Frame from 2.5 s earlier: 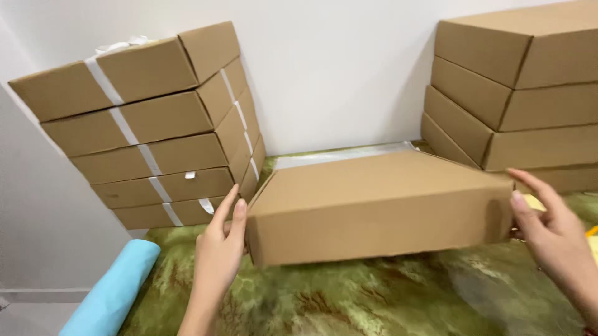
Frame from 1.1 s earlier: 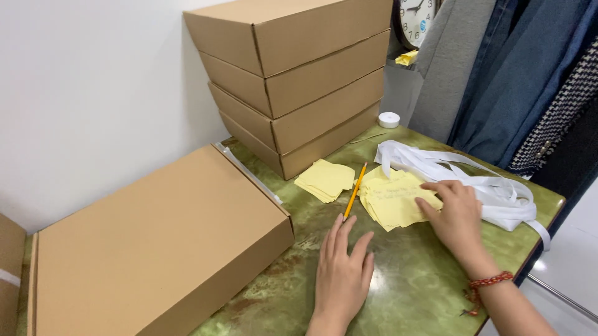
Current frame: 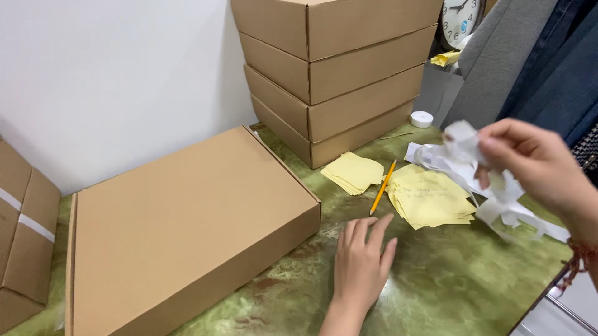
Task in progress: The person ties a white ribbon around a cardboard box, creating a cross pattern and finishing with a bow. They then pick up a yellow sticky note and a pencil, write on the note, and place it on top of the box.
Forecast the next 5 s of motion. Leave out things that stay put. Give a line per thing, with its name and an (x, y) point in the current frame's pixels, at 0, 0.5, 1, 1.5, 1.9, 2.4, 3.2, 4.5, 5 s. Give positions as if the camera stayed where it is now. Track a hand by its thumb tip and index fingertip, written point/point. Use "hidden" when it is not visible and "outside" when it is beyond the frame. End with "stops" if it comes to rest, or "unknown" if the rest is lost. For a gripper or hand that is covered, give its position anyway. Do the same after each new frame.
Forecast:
white ribbon: (472, 154) (352, 239) (168, 284) (225, 257) (288, 293) (289, 263) (275, 295) hidden outside
bundle of white ribbons: (486, 191) (454, 198) (443, 236) (436, 241) (438, 236) (463, 225) (490, 221) hidden hidden
left hand: (393, 239)/(390, 217) (311, 188)/(333, 179) outside (220, 189)/(217, 162) (357, 267)/(349, 253) (280, 206)/(282, 218) (273, 210)/(302, 215) unknown
right hand: (483, 147)/(474, 148) (415, 264)/(407, 272) (442, 223)/(436, 198) (454, 211)/(445, 193) (465, 229)/(483, 195) (497, 171)/(492, 167) (355, 246)/(338, 187) outside unknown

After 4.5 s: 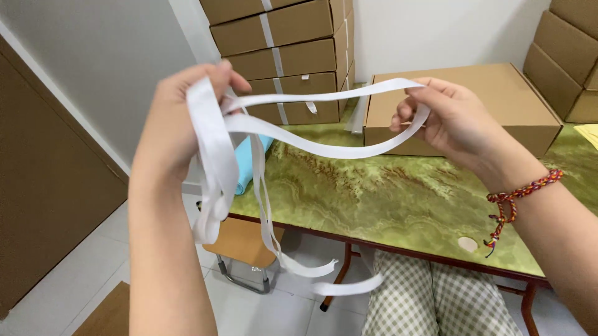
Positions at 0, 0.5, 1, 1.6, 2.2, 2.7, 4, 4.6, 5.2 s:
cardboard box: (467, 105) (467, 105) (467, 105) (467, 105) (467, 105) (467, 105) (467, 105) (467, 105) (449, 102)
white ribbon: (252, 131) (346, 163) (288, 93) (268, 115) (283, 116) (363, 111) (448, 94) (447, 109) (445, 102)
left hand: (235, 64)/(247, 98) (331, 129)/(342, 123) (261, 88)/(268, 97) (227, 108)/(229, 120) (271, 103)/(300, 117) (327, 101)/(315, 119) (369, 91)/(366, 100) (358, 100)/(358, 113) (355, 109)/(355, 119)
right hand: (409, 93)/(413, 103) (346, 126)/(348, 128) (324, 113)/(319, 119) (305, 100)/(316, 105) (282, 102)/(313, 120) (404, 108)/(428, 126) (549, 84)/(539, 93) (557, 118)/(547, 121) (530, 119)/(522, 118)

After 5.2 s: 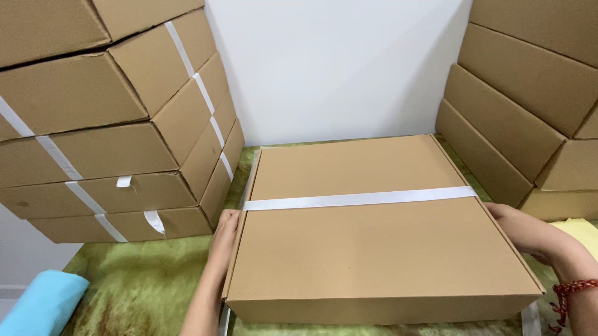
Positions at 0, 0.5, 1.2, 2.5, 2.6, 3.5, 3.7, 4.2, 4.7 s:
cardboard box: (369, 224) (371, 219) (381, 180) (394, 202) stops
white ribbon: (360, 199) (357, 185) (549, 289) (353, 303) (389, 307) (391, 300) (399, 303) (393, 304) (398, 306)
left hand: (239, 210)/(243, 221) (248, 216)/(256, 211) (176, 200)/(192, 223) (350, 310)/(343, 283) (377, 304)/(368, 277) (407, 304)/(391, 296) (406, 308)/(389, 297) (407, 319)/(396, 305) outside/(389, 329)
right hand: (470, 230)/(455, 219) (495, 203)/(471, 204) (547, 167)/(534, 150) (434, 275)/(442, 291) (417, 276)/(428, 293) (430, 314)/(431, 299) outside/(413, 299) (410, 320)/(401, 306) (407, 296)/(400, 303)

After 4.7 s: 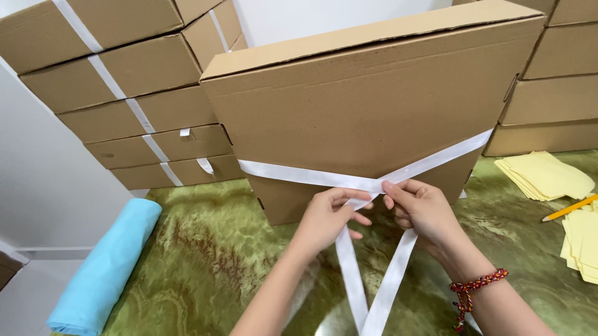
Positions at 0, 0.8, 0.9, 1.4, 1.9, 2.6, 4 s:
white ribbon: (376, 187) (372, 164) (370, 171) (370, 185) (373, 181) (371, 165) (363, 150)
left hand: (353, 210)/(369, 197) outside outside outside (374, 125)/(370, 131) (361, 49)/(351, 56) (351, 20)/(354, 19)
right hand: (383, 183)/(380, 191) (382, 199)/(389, 218) (383, 201)/(386, 215) (386, 199)/(392, 214) (385, 199)/(392, 214) (375, 193)/(364, 205) (367, 187)/(354, 194)

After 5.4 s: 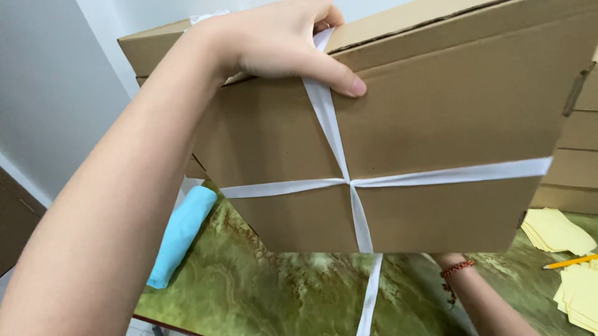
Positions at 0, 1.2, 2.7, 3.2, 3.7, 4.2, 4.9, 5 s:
cardboard box: (383, 140) (391, 272) stops
white ribbon: (350, 183) (388, 270) (387, 254) (387, 254) (387, 256) (383, 256) (390, 254) (393, 255)
left hand: (361, 97)/(333, 58) outside (382, 237)/(371, 215) (380, 233)/(360, 212) (380, 230)/(366, 220) (380, 234)/(363, 214) (388, 232)/(410, 227) (397, 236)/(415, 227)
right hand: (389, 219)/(381, 218) (412, 156)/(398, 159) (437, 233)/(423, 245) (388, 283)/(409, 290) outside (419, 188)/(426, 182) (402, 172)/(400, 171) (401, 175)/(400, 174)

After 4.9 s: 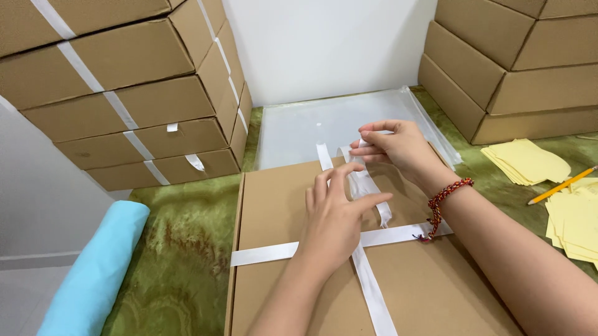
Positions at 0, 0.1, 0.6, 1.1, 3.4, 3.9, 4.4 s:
white ribbon: (364, 237) (368, 238) (369, 238) (382, 234) (357, 237) (355, 233) (360, 234)
left hand: (359, 211)/(383, 200) (369, 215)/(389, 198) (381, 224)/(381, 231) (399, 282)/(398, 252) (342, 192)/(340, 190) (336, 204)/(316, 184) (322, 191)/(312, 178)
right hand: (362, 134)/(359, 133) (361, 137)/(359, 137) (366, 138)/(362, 137) (361, 165)/(359, 171) unknown

